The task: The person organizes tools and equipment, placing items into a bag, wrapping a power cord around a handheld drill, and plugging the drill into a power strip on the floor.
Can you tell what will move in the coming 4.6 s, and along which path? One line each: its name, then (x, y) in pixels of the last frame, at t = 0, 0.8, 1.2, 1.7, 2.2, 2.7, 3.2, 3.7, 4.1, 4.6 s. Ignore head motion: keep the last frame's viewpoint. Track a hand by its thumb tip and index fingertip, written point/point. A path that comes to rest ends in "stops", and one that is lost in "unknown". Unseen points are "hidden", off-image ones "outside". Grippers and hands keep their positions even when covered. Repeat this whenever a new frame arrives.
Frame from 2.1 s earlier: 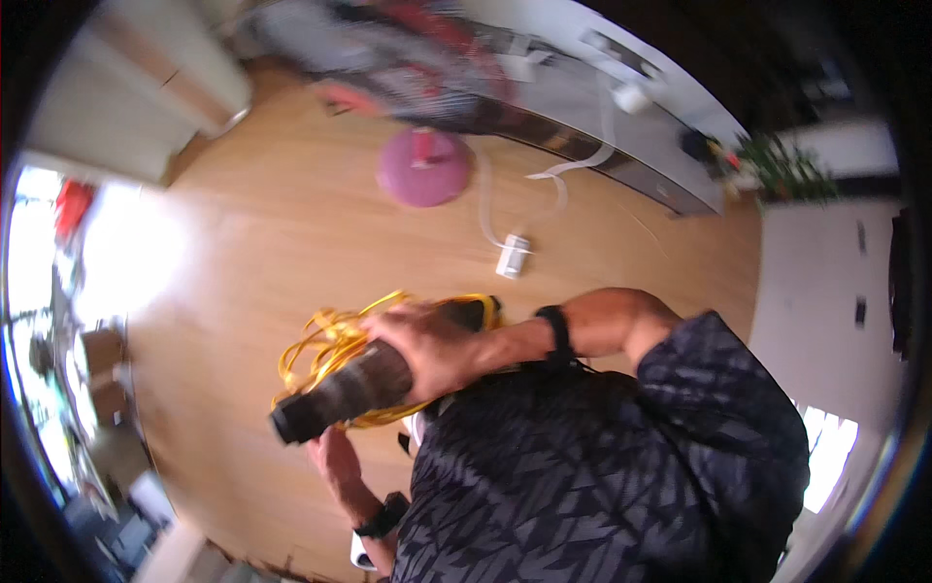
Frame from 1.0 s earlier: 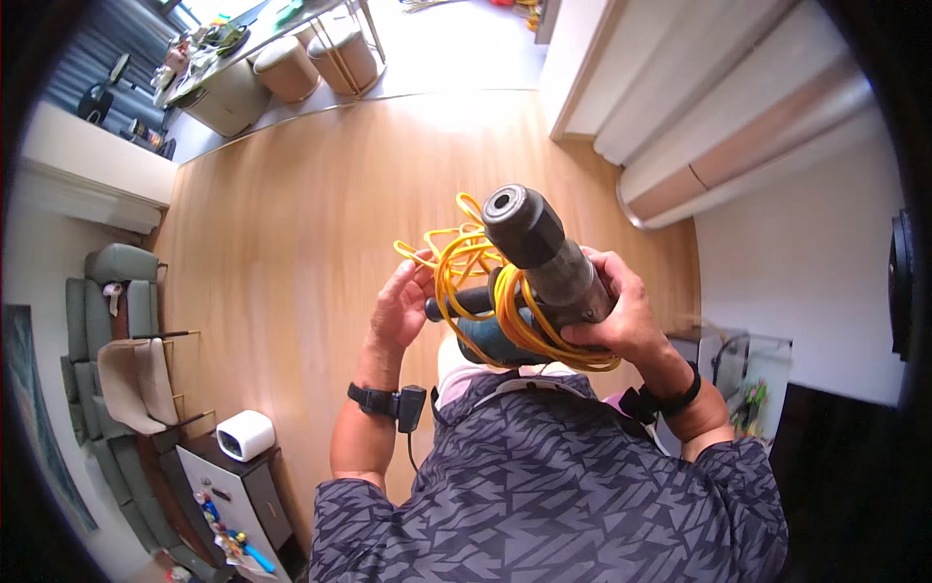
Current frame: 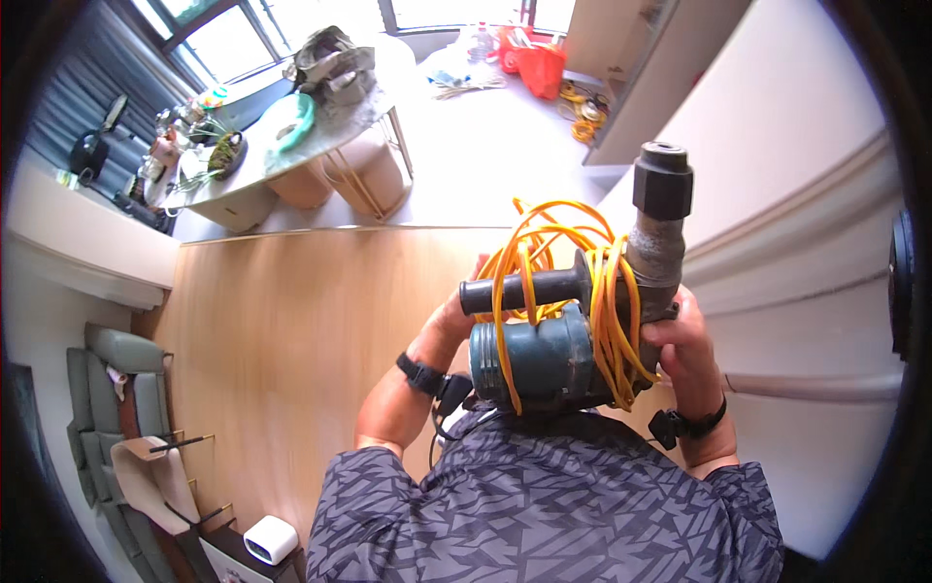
teal hammer drill with yellow cord: (590, 328) (474, 66) (463, 20) outside outside outside outside outside outside (507, 3)
left hand: (475, 259)/(508, 258) (401, 54)/(429, 55) outside outside outside (396, 5)/(403, 12) outside (333, 13)/(321, 13) outside (476, 27)/(487, 30)
right hand: (645, 337)/(625, 273) (533, 53)/(514, 55) (513, 11)/(488, 18) unknown

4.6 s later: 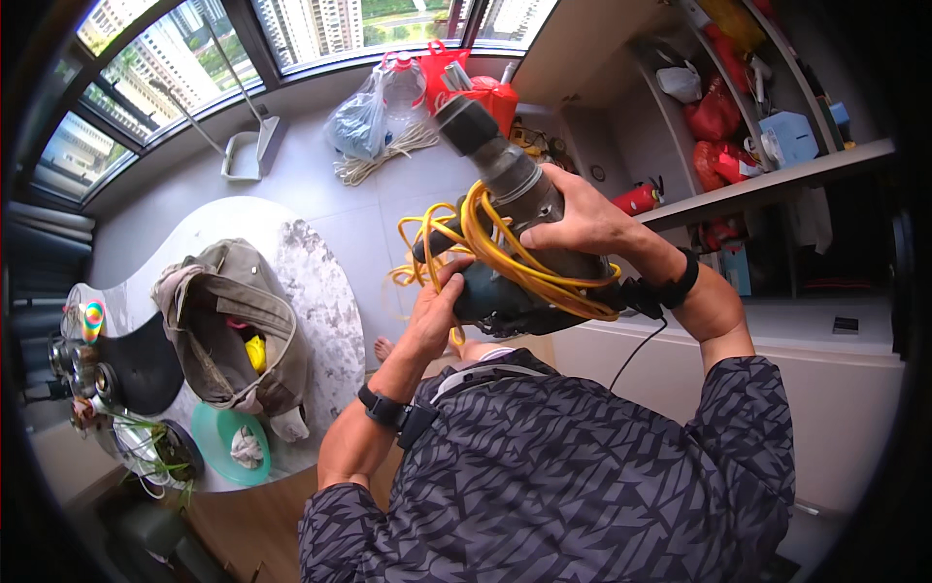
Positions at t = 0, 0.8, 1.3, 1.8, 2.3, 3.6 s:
teal hammer drill with yellow cord: (521, 248) (538, 254) (554, 239) (516, 237) (488, 255) (445, 254)
left hand: (458, 275)/(471, 262) (457, 282)/(461, 253) (418, 315)/(413, 294) (434, 333)/(435, 305) (376, 286)/(354, 236) (489, 272)/(472, 265)
right hand: (531, 243)/(522, 188) (561, 268)/(548, 204) (598, 195)/(592, 175) (558, 192)/(553, 177) (511, 233)/(504, 189) (462, 261)/(448, 275)

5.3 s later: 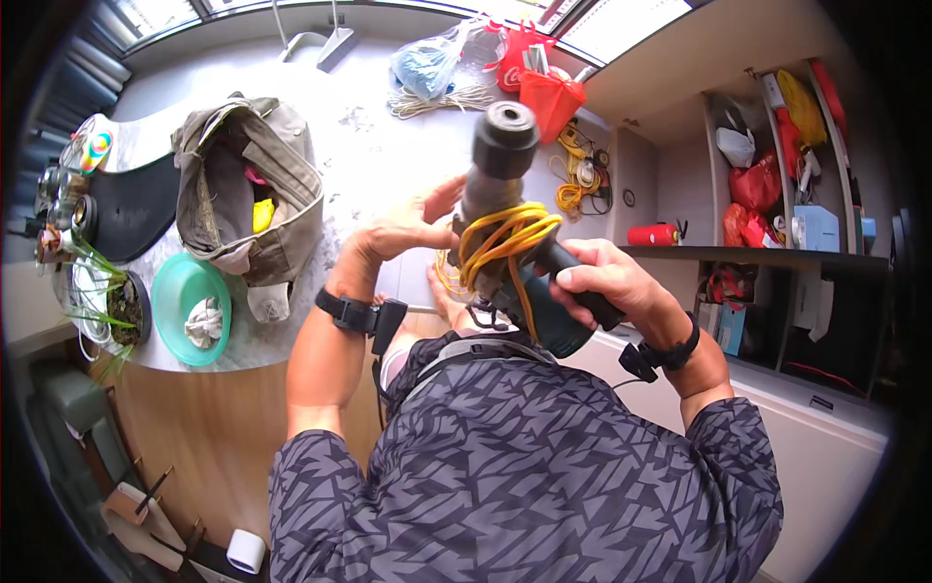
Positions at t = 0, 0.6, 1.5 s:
teal hammer drill with yellow cord: (507, 251) (477, 280) (304, 355)
left hand: (465, 243)/(485, 179) (470, 301)/(450, 240) (126, 383)/(132, 316)
right hand: (564, 276)/(548, 276) (553, 327)/(533, 315) (291, 304)/(235, 272)

